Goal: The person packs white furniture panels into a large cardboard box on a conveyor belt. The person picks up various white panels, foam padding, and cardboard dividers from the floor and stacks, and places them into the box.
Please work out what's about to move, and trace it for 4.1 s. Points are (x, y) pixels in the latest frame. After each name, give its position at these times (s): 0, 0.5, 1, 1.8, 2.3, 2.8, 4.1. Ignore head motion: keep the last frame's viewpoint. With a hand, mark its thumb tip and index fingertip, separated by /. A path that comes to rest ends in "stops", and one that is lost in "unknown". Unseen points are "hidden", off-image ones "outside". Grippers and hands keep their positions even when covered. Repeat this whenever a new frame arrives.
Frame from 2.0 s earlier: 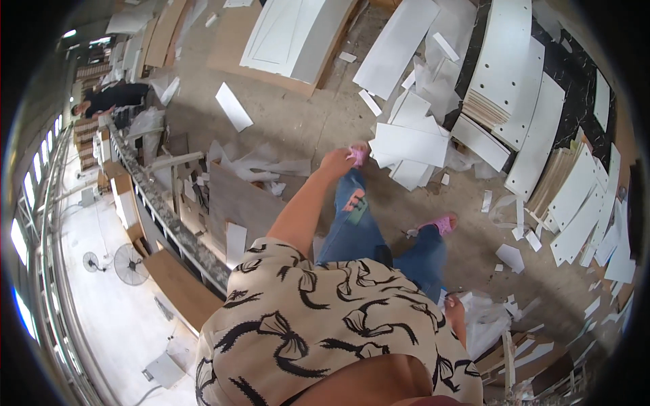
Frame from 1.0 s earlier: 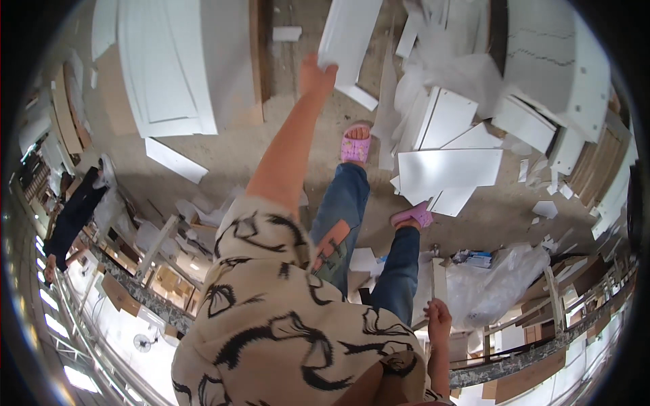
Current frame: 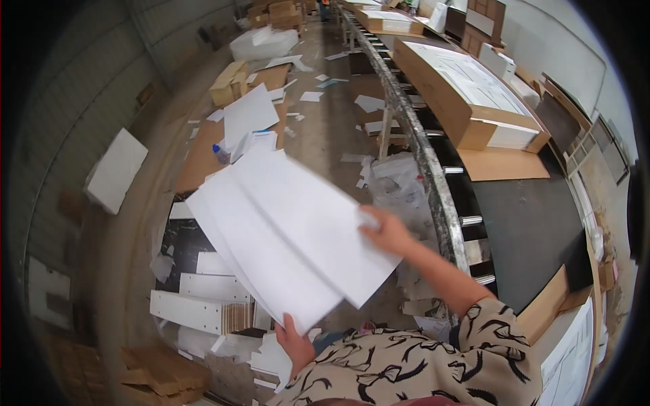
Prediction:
bundle of long white foam sheets: (259, 249) (269, 134) (293, 80) (330, 69) (477, 81) (557, 212) hidden
long white foam sheet: (320, 223) (432, 61) (444, 49) (445, 57) stops
left hand: (294, 319)/(285, 311) (274, 185)/(271, 188) (288, 120)/(285, 126) (316, 94)/(312, 98) (421, 131)/(425, 127) (460, 247)/(467, 250) outside
right hand: (362, 230)/(363, 209) (472, 92)/(476, 86) (478, 81)/(483, 80) (458, 77)/(461, 75) (470, 127)/(482, 128) (463, 308)/(476, 319) unknown

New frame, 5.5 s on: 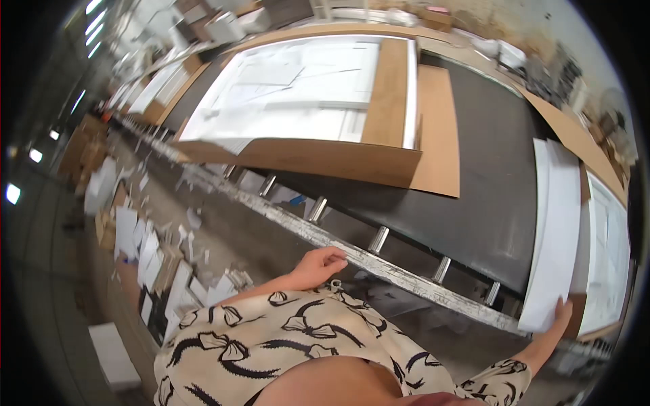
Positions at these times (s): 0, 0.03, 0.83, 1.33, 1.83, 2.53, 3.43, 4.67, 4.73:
bundle of long white foam sheets: (556, 233) (557, 233) (459, 177) stops
left hand: (341, 264)/(341, 257) (339, 264)/(339, 258) (267, 255)/(268, 250) (208, 310)/(209, 310) (226, 316)/(230, 320) (185, 136)/(188, 130) (229, 119)/(236, 102) (224, 130)/(232, 114) (223, 130)/(231, 114)
right hand: (557, 292)/(561, 294) (556, 293)/(561, 295) (423, 238)/(430, 229) (227, 232)/(223, 226) (212, 92)/(215, 90) (233, 128)/(232, 119) (287, 211)/(293, 209) (294, 135)/(306, 138) (299, 129)/(310, 133)

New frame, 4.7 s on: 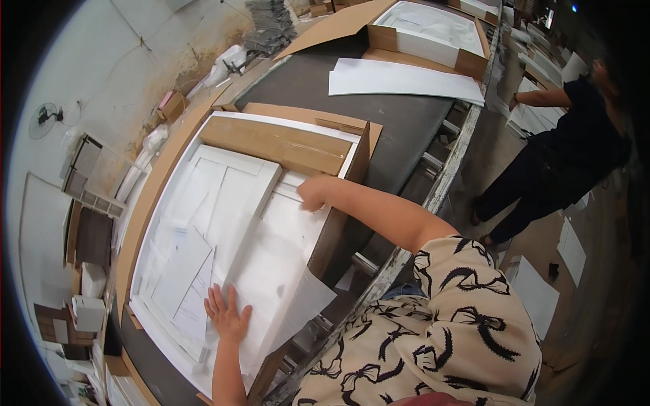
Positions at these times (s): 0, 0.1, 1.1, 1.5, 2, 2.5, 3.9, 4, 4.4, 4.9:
left hand: (249, 307)/(231, 289) (248, 309)/(230, 291) (243, 384)/(239, 388) (206, 390)/(208, 393) (406, 370)/(402, 373) (440, 345)/(439, 345) outside outside outside outside
right hand: (305, 208)/(311, 202) (300, 202)/(306, 195) (301, 199)/(291, 187) (299, 203)/(292, 192) (282, 184)/(269, 179) (204, 261)/(189, 258) outside outside stops

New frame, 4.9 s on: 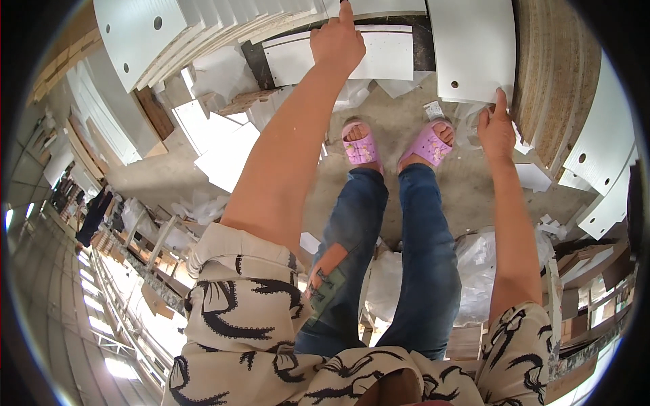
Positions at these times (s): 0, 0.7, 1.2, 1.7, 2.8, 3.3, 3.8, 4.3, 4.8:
long white drilled panel: (472, 46) (470, 84) (412, 46) (435, 13) (435, 13) (401, 153) (442, 70) outside outside
long white drilled panel: (381, 7) (384, 52) (404, 35) hidden hidden hidden hidden hidden hidden
short white panel with corner holes: (607, 132) (607, 132) (607, 132) (604, 101) (395, 66) (407, 70) (431, 91) (430, 329) outside
short white panel with corner holes: (614, 198) (614, 198) (614, 198) (618, 158) (395, 47) (404, 55) (430, 77) (437, 331) outside
left hand: (357, 38)/(339, 3) (356, 80)/(364, 87) (389, 94)/(376, 89) (585, 129)/(555, 103) (387, 110)/(360, 94) (386, 57)/(361, 63) (390, 34)/(391, 43) (405, 253)/(428, 207) outside
right hand: (487, 112)/(499, 90) (492, 137)/(487, 140) (488, 153)/(496, 145) (591, 211)/(591, 213) (458, 116)/(461, 108) (445, 132)/(442, 120) (459, 175)/(461, 163) (427, 361)/(442, 349) outside

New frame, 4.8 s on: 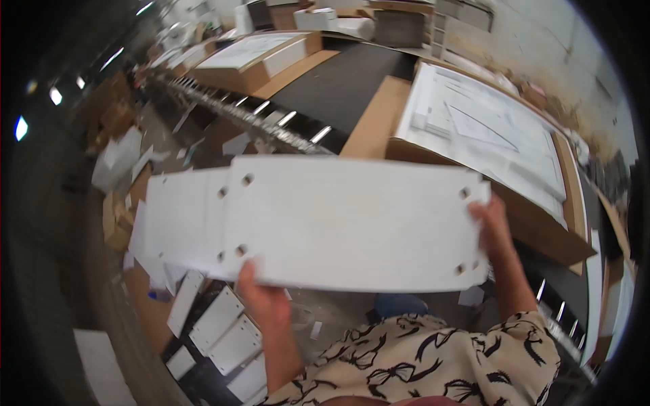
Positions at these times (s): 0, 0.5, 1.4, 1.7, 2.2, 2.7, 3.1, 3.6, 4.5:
long white drilled panel: (274, 223) (456, 149) (456, 151) (454, 163) (440, 150) (443, 162) (437, 157) stops
short white panel with corner holes: (340, 228) (511, 193) (495, 180) (479, 189) (476, 188) (470, 184) (469, 179) (460, 173) (460, 173)
short white panel with corner holes: (355, 223) (525, 185) (510, 165) (499, 176) (493, 175) (489, 174) (479, 167) (455, 150) (437, 142)
left hand: (251, 265)/(257, 245) (471, 172)/(475, 178) (477, 158)/(468, 171) (461, 156)/(449, 153) (412, 158)/(412, 141) (413, 142)/(406, 138) (430, 154)/(417, 140) (394, 139)/(382, 131) (414, 121)/(408, 109)
right hand: (473, 210)/(467, 197) (586, 234)/(572, 234) (553, 189)/(546, 194) (541, 187)/(534, 196) (540, 187)/(536, 200) (533, 189)/(536, 200) (520, 191)/(528, 199) (504, 172)/(506, 174) (483, 168)/(487, 170)

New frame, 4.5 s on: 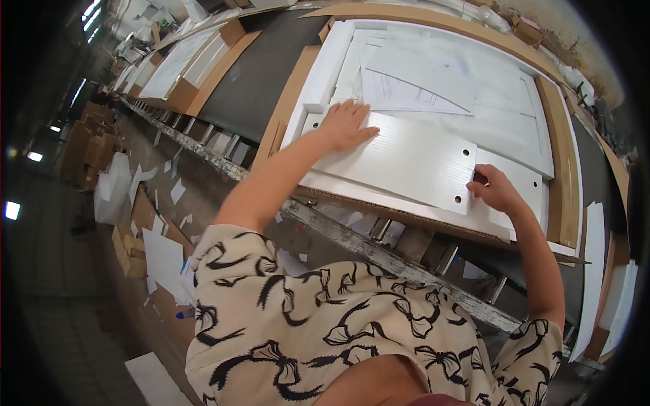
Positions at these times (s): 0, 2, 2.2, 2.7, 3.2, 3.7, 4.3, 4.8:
left hand: (372, 130)/(363, 108) (339, 330)/(333, 328) (365, 375)/(362, 377) (395, 371)/(401, 369) (374, 366)/(378, 366) (348, 353)/(350, 352) (399, 369)/(399, 374) (389, 361)/(386, 374)
right hand: (471, 185)/(476, 185) (535, 170)/(533, 165) (437, 193)/(436, 173) (316, 370)/(313, 368) (349, 345)/(346, 342) (322, 344)/(323, 339) (360, 356)/(358, 352) (358, 360)/(360, 357)

